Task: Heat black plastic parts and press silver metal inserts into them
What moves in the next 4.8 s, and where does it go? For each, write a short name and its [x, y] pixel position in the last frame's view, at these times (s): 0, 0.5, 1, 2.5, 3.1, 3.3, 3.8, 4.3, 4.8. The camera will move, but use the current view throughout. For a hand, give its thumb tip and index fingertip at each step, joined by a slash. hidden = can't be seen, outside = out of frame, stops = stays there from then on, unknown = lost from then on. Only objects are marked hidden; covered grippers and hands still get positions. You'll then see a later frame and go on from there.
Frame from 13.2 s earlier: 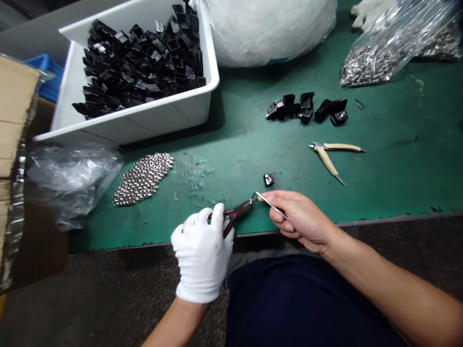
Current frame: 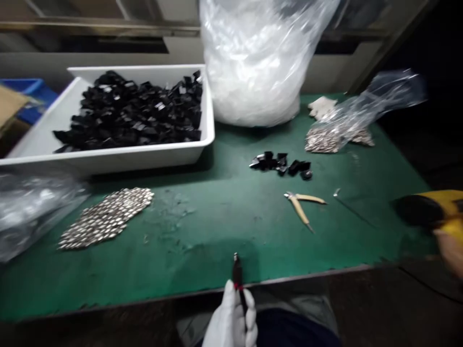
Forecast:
cream-handled cutters: [300, 203] [300, 204] [247, 258] [245, 259] [247, 259] [246, 259] [243, 255] stops
left hand: [231, 277]/[251, 301] [234, 282]/[255, 310] [236, 285]/[254, 312] [235, 280]/[250, 311] [234, 280]/[250, 311] [234, 280]/[251, 311] [236, 281]/[250, 315] [234, 279]/[250, 313] [235, 286]/[257, 315]

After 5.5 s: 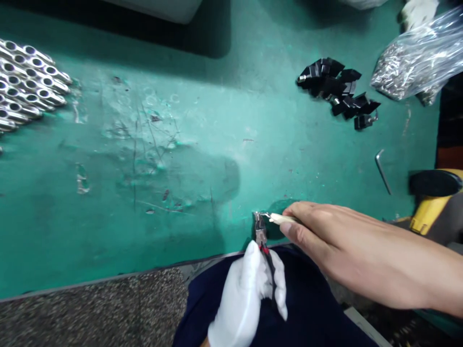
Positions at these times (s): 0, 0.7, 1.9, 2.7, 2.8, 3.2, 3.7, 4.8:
cream-handled cutters: [281, 220] [279, 219] [281, 218] [281, 220] [281, 219] [281, 219] [289, 212] [278, 207]
left hand: [254, 245]/[285, 280] [254, 244]/[283, 278] [253, 242]/[280, 273] [252, 243]/[279, 274] [252, 243]/[280, 274] [253, 243]/[279, 274] [250, 241]/[277, 278] [249, 242]/[275, 277]
right hand: [284, 224]/[299, 245] [279, 227]/[292, 242] [281, 223]/[303, 245] [279, 225]/[297, 244] [278, 224]/[297, 244] [281, 226]/[301, 243] [278, 223]/[292, 229] [270, 215]/[267, 215]

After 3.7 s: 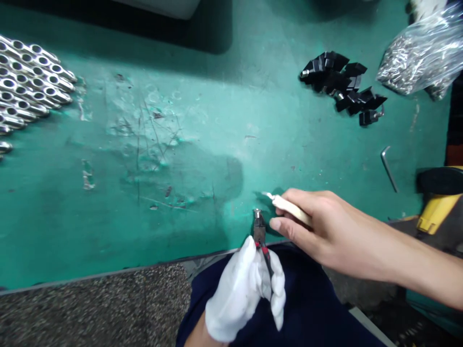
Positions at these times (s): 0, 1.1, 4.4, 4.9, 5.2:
red-and-black-handled pliers: [261, 243] [262, 242] hidden hidden [86, 108]
cream-handled cutters: [291, 209] [280, 204] hidden hidden [350, 193]
right hand: [280, 220]/[294, 226] [272, 211]/[269, 212] unknown

